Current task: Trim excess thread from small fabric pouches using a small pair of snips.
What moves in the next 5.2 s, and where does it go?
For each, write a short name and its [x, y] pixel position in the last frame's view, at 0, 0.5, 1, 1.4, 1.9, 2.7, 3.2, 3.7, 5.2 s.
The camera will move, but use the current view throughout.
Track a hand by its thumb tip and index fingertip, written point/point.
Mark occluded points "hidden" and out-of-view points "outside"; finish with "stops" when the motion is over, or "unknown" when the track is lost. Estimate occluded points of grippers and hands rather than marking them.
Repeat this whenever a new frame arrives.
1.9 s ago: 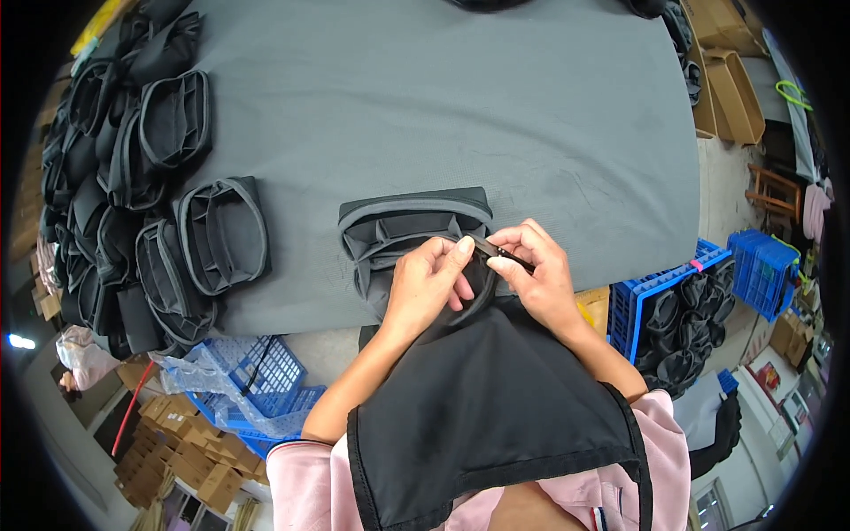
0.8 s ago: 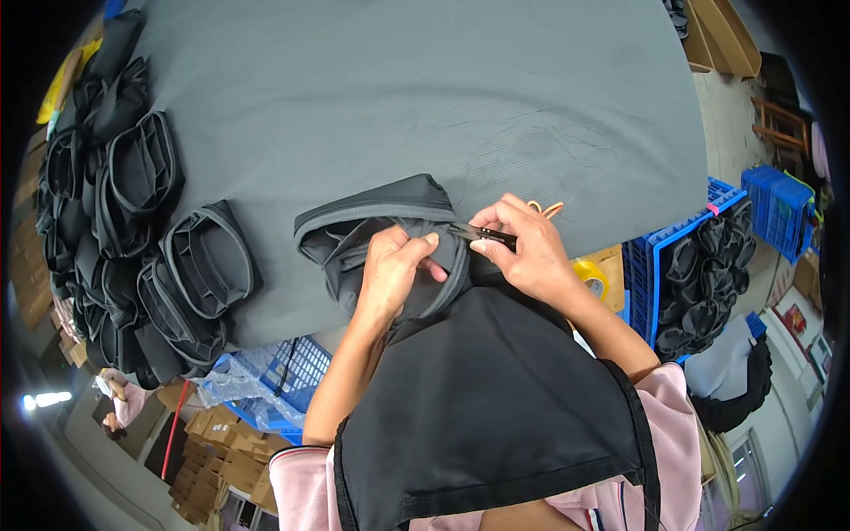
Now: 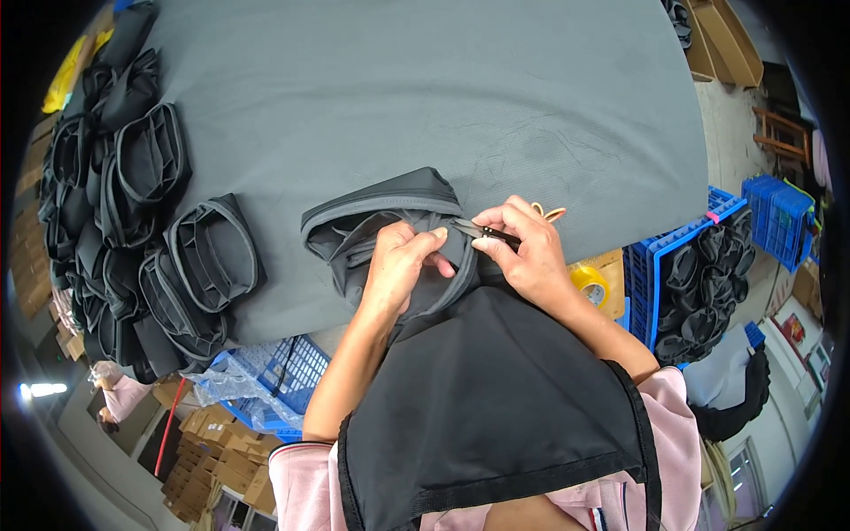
small black thread snips: [486, 232] [486, 231] [488, 228] [485, 228] [485, 222] [407, 179] [469, 129] [503, 202] [483, 198]
black fabric pouch with grey trim: [385, 239] [385, 239] [386, 239] [387, 239] [390, 237] [322, 197] [385, 198] [393, 215] [391, 214]
left hand: [442, 229]/[438, 244] [444, 228]/[442, 245] [446, 228]/[440, 249] [448, 231]/[444, 249] [441, 226]/[447, 243] [388, 240]/[369, 195] [446, 166]/[429, 157] [444, 163]/[420, 161] [450, 228]/[421, 214]
right hand: [479, 240]/[483, 225] [479, 238]/[481, 223] [481, 239]/[480, 221] [474, 235]/[478, 220] [479, 228]/[482, 210] [389, 195]/[415, 184] [449, 151]/[453, 148] [486, 205]/[492, 184] [469, 208]/[474, 202]

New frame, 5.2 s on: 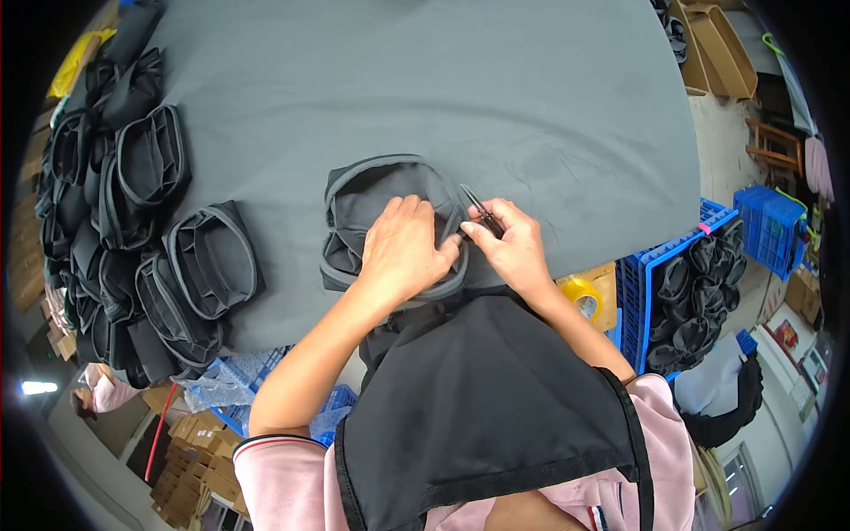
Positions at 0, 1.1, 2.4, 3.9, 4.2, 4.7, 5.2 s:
small black thread snips: [482, 212] [481, 227] [509, 199] [497, 251] [488, 254] [533, 289] [510, 224]
black fabric pouch with grey trim: [392, 226] [397, 224] [397, 219] [403, 236] [405, 234] [457, 221] [104, 189]
left hand: [450, 241]/[421, 226] [448, 211]/[430, 211] [467, 210]/[437, 202] [450, 214]/[438, 213] [452, 221]/[447, 211] [461, 248]/[476, 224] [74, 300]/[68, 280]
right hand: [468, 222]/[473, 216] [489, 235]/[489, 218] [495, 205]/[505, 184] [498, 258]/[500, 236] [489, 262]/[487, 242] [519, 289]/[524, 275] [498, 240]/[501, 213]

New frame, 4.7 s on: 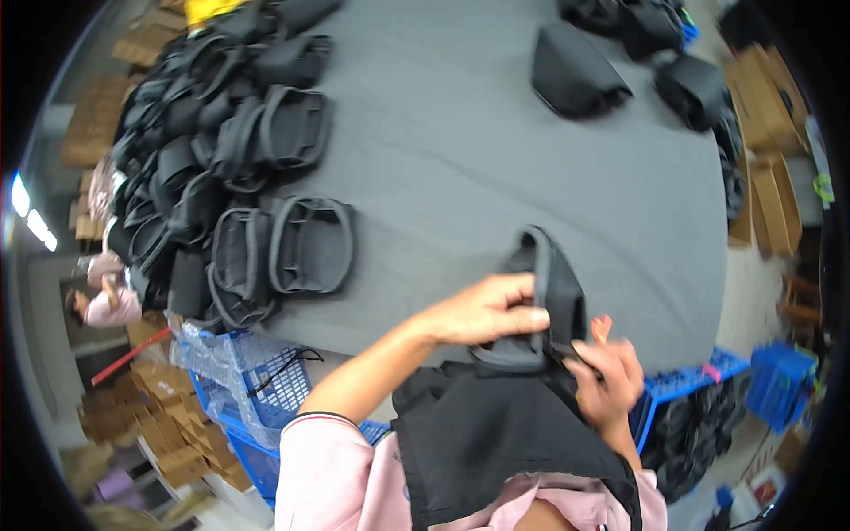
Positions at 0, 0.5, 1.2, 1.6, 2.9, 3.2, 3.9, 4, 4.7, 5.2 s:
small black thread snips: [582, 358] [575, 311] [612, 78] [598, 147] [529, 260] [526, 267] [503, 291] [505, 292] [519, 302] [514, 282]
black fabric pouch with grey trim: [534, 300] [235, 123] [190, 142] stops
black fabric pouch with grey trim: [576, 73] [576, 73] [574, 59] [541, 150] [441, 282] [441, 277] [417, 285] [419, 285] [425, 289] [428, 282]
left hand: [545, 314]/[555, 303] [181, 186]/[188, 165] [544, 126]/[530, 117] [545, 195]/[542, 160] [477, 330]/[478, 287] [468, 339]/[475, 296] [472, 290]/[445, 309] [470, 288]/[447, 307] [474, 294]/[460, 294] [482, 299]/[464, 291]
right hand: [570, 358]/[580, 345] [563, 321]/[572, 302] [614, 86]/[613, 70] [583, 159]/[585, 167] [510, 259]/[507, 267] [508, 269]/[508, 275] [480, 304]/[480, 298] [486, 305]/[486, 298] [509, 306]/[517, 296] [492, 293]/[493, 294]

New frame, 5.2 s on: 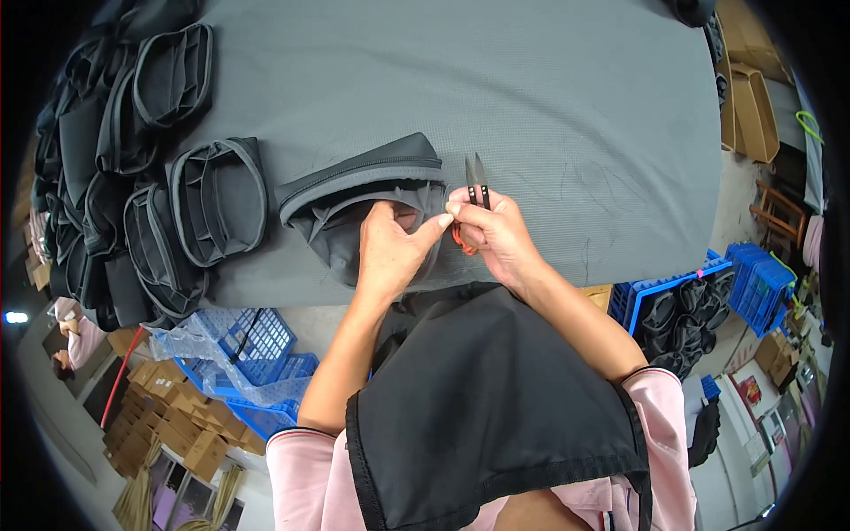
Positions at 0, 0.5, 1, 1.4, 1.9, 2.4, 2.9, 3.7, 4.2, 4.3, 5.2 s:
small black thread snips: [478, 189] [479, 212] [465, 203] [463, 202] [473, 201] [466, 238] [482, 230] [486, 197] [493, 222] stops
black fabric pouch with grey trim: [365, 208] [362, 197] [360, 199] [360, 198] [362, 197] [364, 190] [362, 186] [389, 187] [398, 179] [396, 182] [411, 209]
left hand: [440, 214]/[415, 207] [434, 199]/[415, 188] [435, 201]/[415, 190] [435, 201]/[416, 191] [434, 192]/[414, 186] [433, 183]/[412, 187] [431, 206]/[409, 185] [450, 244]/[452, 233] [468, 230]/[470, 214] [467, 232]/[469, 215] [454, 234]/[412, 257]
right hand: [452, 207]/[452, 207] [469, 220]/[473, 200] [467, 214]/[469, 191] [469, 214]/[466, 193] [468, 210]/[469, 192] [465, 249]/[463, 227] [465, 243]/[461, 208] [471, 213]/[476, 192] [496, 233]/[500, 212] stops

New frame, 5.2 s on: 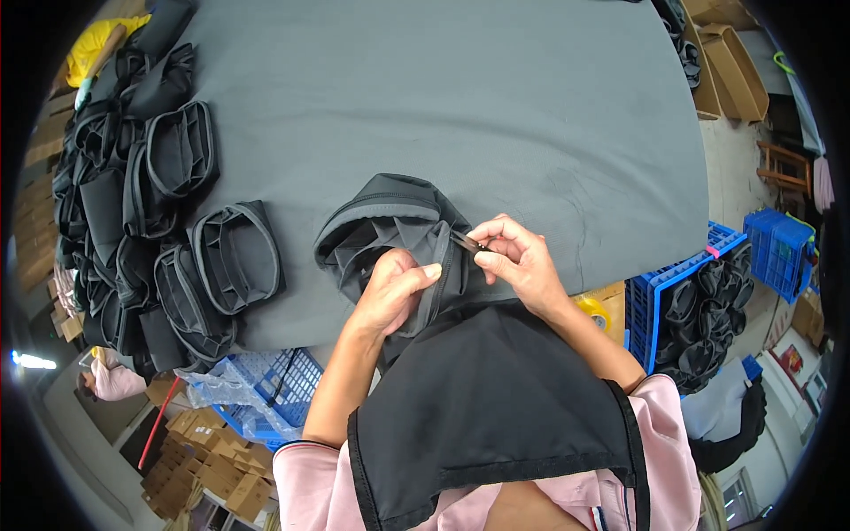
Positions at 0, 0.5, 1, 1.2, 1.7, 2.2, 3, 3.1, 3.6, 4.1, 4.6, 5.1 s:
small black thread snips: [473, 246] [479, 243] [501, 197] [495, 172] [534, 226] [529, 231] [502, 208] [502, 201] [528, 230] [503, 224] [539, 215] [488, 187]
black fabric pouch with grey trim: [394, 246] [396, 246] [417, 195] [418, 207] [420, 243] [424, 239] [417, 218] [413, 217] [421, 223] [425, 228] [427, 230] [425, 236]
left hand: [435, 262]/[401, 287] [432, 267]/[398, 288] [395, 171]/[406, 163] [451, 183]/[453, 184] [473, 200]/[458, 205] [472, 194]/[458, 203] [455, 216]/[450, 212] [455, 212]/[445, 207] [470, 208]/[453, 216] [473, 210]/[462, 214] [473, 213]/[461, 217] [483, 225]/[466, 217]
right hand: [477, 256]/[471, 238] [474, 254]/[470, 236] [472, 202]/[494, 184] [473, 181]/[486, 173] [503, 222]/[507, 207] [507, 235]/[512, 221] [481, 219]/[486, 214] [479, 215]/[484, 210] [505, 228]/[503, 216] [515, 236]/[512, 216] [521, 219]/[526, 205] [468, 192]/[484, 181]

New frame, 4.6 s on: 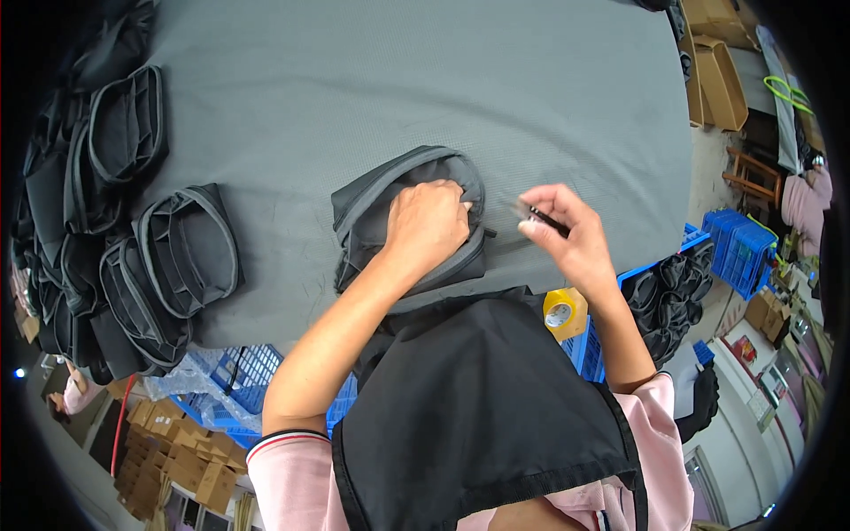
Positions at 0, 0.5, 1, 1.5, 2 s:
small black thread snips: [539, 216] [481, 178] [531, 202] [499, 226] [510, 230]
black fabric pouch with grey trim: [408, 220] [407, 228] [410, 211] [420, 245] [422, 246]
left hand: [461, 205]/[447, 207] [472, 220]/[452, 209] [480, 210]/[450, 194] [476, 251]/[459, 227] [478, 268]/[467, 237]
right hand: [520, 219]/[526, 205] [458, 182]/[478, 172] [516, 205]/[528, 187] [502, 238]/[507, 213] [520, 238]/[524, 218]

